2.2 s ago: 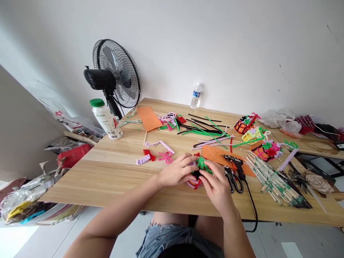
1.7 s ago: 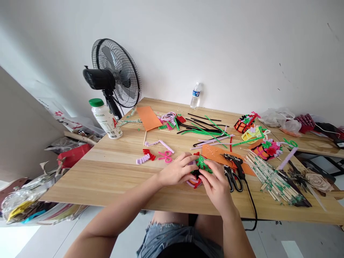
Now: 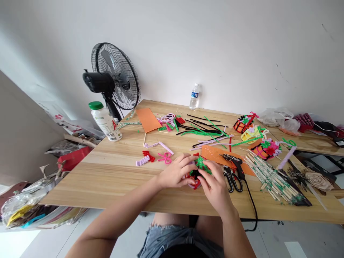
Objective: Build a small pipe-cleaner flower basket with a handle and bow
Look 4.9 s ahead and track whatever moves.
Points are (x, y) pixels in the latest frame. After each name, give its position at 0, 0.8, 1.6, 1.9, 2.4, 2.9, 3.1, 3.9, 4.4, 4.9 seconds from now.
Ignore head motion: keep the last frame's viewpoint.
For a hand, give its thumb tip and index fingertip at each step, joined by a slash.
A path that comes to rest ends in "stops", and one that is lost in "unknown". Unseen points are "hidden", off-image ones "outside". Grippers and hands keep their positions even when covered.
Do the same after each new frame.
lilac coiled pipe cleaner: (142, 161) (142, 161) (142, 161) (142, 161) (144, 160) (164, 182) (197, 200) (204, 202) (202, 213) (200, 213)
left hand: (196, 184)/(198, 169) (196, 181)/(200, 169) (186, 175)/(190, 165) (188, 168)/(192, 165) (146, 161)/(141, 153) (167, 181)/(164, 180) (204, 210)/(199, 190) (208, 206)/(208, 209) (207, 214)/(208, 214) (207, 216)/(209, 220)
right hand: (202, 175)/(196, 171) (213, 175)/(211, 168) (213, 185)/(208, 181) (210, 193)/(203, 189) (214, 200)/(209, 198) (207, 202)/(202, 196) (203, 203)/(199, 203) (210, 209)/(205, 196) (206, 214)/(198, 210) (206, 208)/(202, 213)

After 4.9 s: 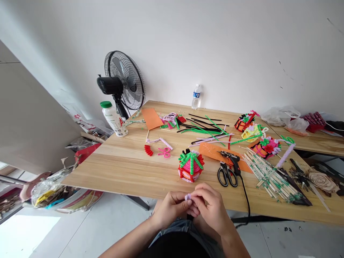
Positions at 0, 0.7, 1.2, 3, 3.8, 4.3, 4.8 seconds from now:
lilac coiled pipe cleaner: (189, 198) (177, 183) (175, 187) (179, 181) stops
black hot glue gun: (233, 158) (233, 159) (244, 153) (205, 180) (206, 183) (204, 179) (204, 183)
left hand: (194, 200)/(198, 206) (178, 183)/(181, 185) (177, 188)/(182, 189) (176, 184)/(185, 181) stops
right hand: (194, 194)/(191, 198) (233, 165)/(234, 164) (240, 161)/(239, 159) (202, 190)/(205, 178) (202, 195)/(208, 175) (201, 191)/(206, 173) (201, 194)/(209, 172)

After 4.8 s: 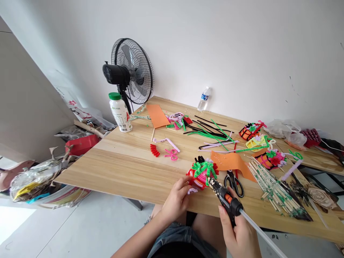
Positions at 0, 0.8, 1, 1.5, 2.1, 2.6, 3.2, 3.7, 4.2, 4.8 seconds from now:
lilac coiled pipe cleaner: (192, 191) (190, 190) (189, 190) (189, 191) (194, 201) (216, 203) (208, 212) (204, 220) (203, 222) (202, 214)
black hot glue gun: (227, 199) (264, 189) (265, 164) (248, 167) (237, 167) (244, 170) stops
left hand: (186, 192)/(197, 189) (186, 191)/(196, 189) (186, 191)/(194, 189) (188, 192)/(194, 190) (196, 202)/(200, 202) (225, 206)/(223, 216) (215, 215)/(210, 227) (209, 224)/(207, 235) (212, 222)/(205, 234) (201, 213)/(197, 225)
right hand: (220, 208)/(228, 185) (262, 194)/(247, 191) (263, 167)/(253, 166) (245, 166)/(242, 166) (238, 164)/(238, 172) (224, 207)/(219, 206) (214, 213)/(209, 219) (212, 221)/(209, 226) (212, 224)/(208, 230) (210, 215)/(204, 218)

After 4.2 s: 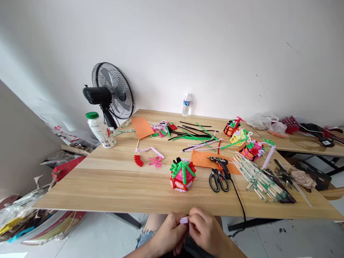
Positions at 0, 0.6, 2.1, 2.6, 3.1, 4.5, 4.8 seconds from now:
lilac coiled pipe cleaner: (184, 220) (183, 212) hidden (187, 207) (184, 203) (189, 202) (188, 201)
left hand: (193, 219)/(188, 232) (183, 212)/(178, 224) (183, 217)/(177, 228) (191, 205)/(189, 216) (190, 206)/(187, 216) (181, 203)/(176, 202) (181, 201)/(187, 194)
right hand: (192, 220)/(189, 227) (190, 212)/(184, 216) (188, 214)/(182, 218) (191, 199)/(186, 200) (188, 203)/(188, 205) (191, 204)/(189, 200) (191, 204)/(186, 199)

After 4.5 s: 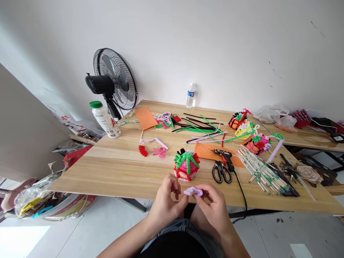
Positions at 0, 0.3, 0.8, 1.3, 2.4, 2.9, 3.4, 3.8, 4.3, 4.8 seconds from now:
lilac coiled pipe cleaner: (193, 191) (192, 190) (186, 185) (184, 181) (180, 180) (182, 182) (185, 189) stops
left hand: (185, 193)/(180, 191) (185, 191)/(192, 184) (184, 188)/(187, 182) (183, 181)/(186, 176) (183, 178)/(183, 177) (182, 182)/(184, 178) (183, 188)/(187, 189) (187, 189)/(190, 192) (184, 184)/(189, 170) (184, 189)/(185, 165)
right hand: (195, 194)/(193, 190) (195, 193)/(190, 189) (195, 187)/(187, 184) (190, 182)/(186, 177) (185, 185)/(187, 179) (192, 183)/(184, 177) (190, 188)/(184, 192) (189, 186)/(186, 187) (190, 185)/(182, 184) (190, 186)/(185, 190)

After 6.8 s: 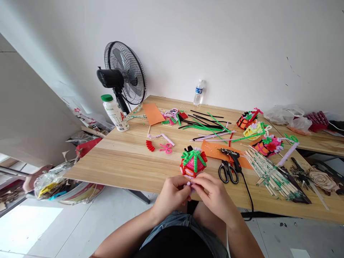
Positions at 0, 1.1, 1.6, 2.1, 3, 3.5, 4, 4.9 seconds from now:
lilac coiled pipe cleaner: (191, 186) (191, 174) (197, 162) (201, 169) (197, 168) (197, 166) stops
left hand: (191, 188)/(193, 193) (191, 174)/(193, 176) (181, 163)/(185, 147) (186, 171)/(184, 148) (193, 167)/(202, 162) (191, 165)/(201, 160) stops
right hand: (195, 185)/(186, 182) (196, 171)/(191, 173) (201, 163)/(199, 161) (204, 169)/(204, 167) (204, 166)/(200, 166) (202, 165)/(196, 162) stops

